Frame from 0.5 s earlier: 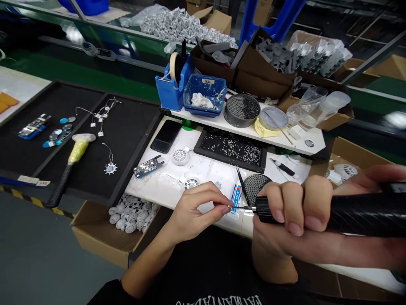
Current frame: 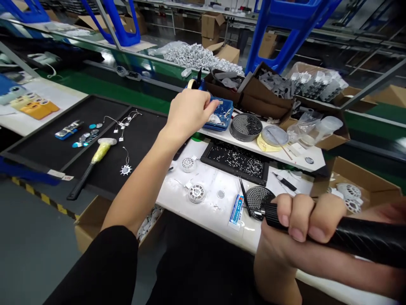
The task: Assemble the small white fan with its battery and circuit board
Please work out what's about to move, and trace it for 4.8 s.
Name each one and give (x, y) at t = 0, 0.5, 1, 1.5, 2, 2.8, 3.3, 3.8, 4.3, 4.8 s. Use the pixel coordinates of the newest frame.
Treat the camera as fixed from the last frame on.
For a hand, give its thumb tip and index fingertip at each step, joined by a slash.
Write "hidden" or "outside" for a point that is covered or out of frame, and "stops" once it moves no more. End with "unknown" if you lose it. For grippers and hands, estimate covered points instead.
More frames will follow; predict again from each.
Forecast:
black electric screwdriver: hidden (184, 176) (165, 169) (164, 171) (157, 176) (179, 191) (216, 188) (285, 181) hidden (355, 229)
left hand: (214, 107)/(205, 118) (204, 205)/(191, 187) (202, 201)/(193, 186) (201, 201)/(193, 186) (202, 201)/(193, 186) (204, 204)/(204, 195) (218, 195)/(225, 200) (227, 201)/(226, 205) unknown

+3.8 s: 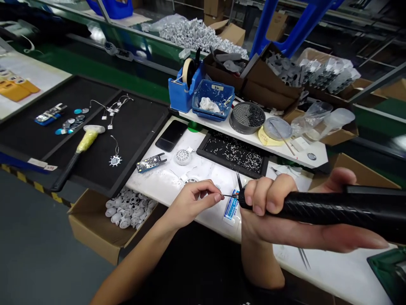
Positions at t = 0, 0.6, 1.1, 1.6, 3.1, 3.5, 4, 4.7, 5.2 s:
black electric screwdriver: (330, 209) outside (353, 238) (343, 237) stops
white cylindrical fan housing: (192, 181) (192, 181) (192, 181) (192, 187) (188, 190) (172, 190) (169, 190) (154, 199) (195, 209)
white round fan grille cover: (192, 180) (192, 180) (192, 180) (192, 185) (216, 172) (209, 173) (195, 208) (202, 189) (209, 168)
white star-shaped LED board with wire: hidden hidden hidden hidden (202, 203) (196, 191) (197, 190) (192, 175) (196, 172)
right hand: (381, 253)/(341, 174) outside (337, 239)/(365, 235) (303, 210)/(308, 198) (208, 178)/(218, 161) (202, 181)/(208, 164) (190, 217)/(192, 197) (192, 195)/(199, 178) (203, 173)/(208, 160)

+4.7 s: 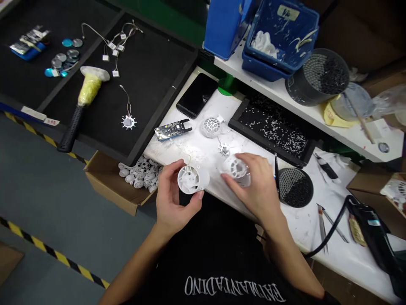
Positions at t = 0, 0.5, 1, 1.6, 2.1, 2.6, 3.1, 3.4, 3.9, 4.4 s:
white cylindrical fan housing: (192, 179) (226, 193) (226, 184) (226, 183) (229, 185) (234, 184) stops
white round fan grille cover: (237, 169) (243, 144) stops
metal tweezers: (322, 229) (322, 229) (322, 229) (322, 229) (310, 222) (285, 208) (263, 197) (255, 192) (259, 200) (262, 202)
left hand: (200, 187)/(185, 161) (224, 197)/(231, 179) (226, 190)/(231, 174) (229, 190)/(230, 171) (229, 191)/(233, 173) (233, 190)/(233, 174) (234, 189)/(232, 174) stops
right hand: (224, 174)/(235, 155) (236, 150)/(245, 135) (322, 204)/(321, 209) (352, 231)/(340, 232) unknown

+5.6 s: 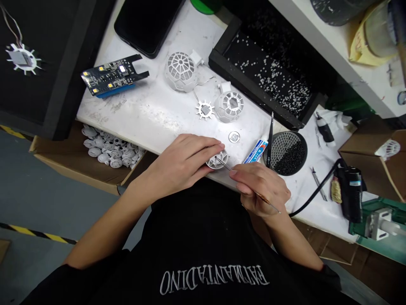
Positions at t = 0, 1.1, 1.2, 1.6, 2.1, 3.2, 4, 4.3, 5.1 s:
metal tweezers: (251, 186) (278, 194) (281, 195) (260, 180) (250, 186) (300, 189) hidden hidden hidden
left hand: (211, 165)/(228, 149) (222, 171)/(219, 154) (222, 171)/(218, 153) (223, 172)/(219, 154) (223, 172)/(219, 154) (220, 169)/(217, 152) (171, 196)/(208, 181) (174, 196)/(198, 175) (216, 238)/(251, 201)

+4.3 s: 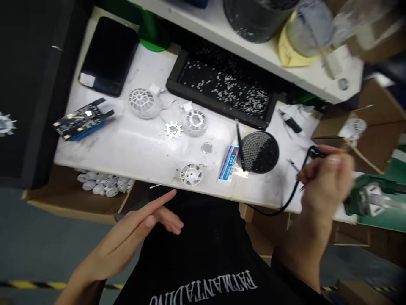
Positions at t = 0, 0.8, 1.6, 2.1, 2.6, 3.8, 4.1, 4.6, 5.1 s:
white cylindrical fan housing: (191, 175) (191, 175) (209, 179) (222, 182) (238, 176) (222, 173) (234, 177) (300, 198) (391, 246)
white fan impeller: hidden hidden hidden (190, 187) (154, 203) hidden hidden (209, 169) hidden
left hand: (154, 219)/(176, 193) (183, 256)/(209, 213) (181, 187)/(204, 213) (188, 167)/(202, 162) (161, 188)/(173, 166) (176, 171)/(190, 151) (170, 168)/(183, 150) (275, 206)/(322, 178) outside

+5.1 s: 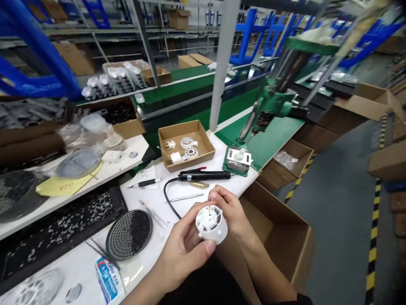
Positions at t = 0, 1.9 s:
white cylindrical fan housing: (211, 225) (245, 150)
left hand: (217, 242)/(217, 205) (249, 155)/(247, 142)
right hand: (210, 194)/(211, 204) (264, 185)/(260, 191)

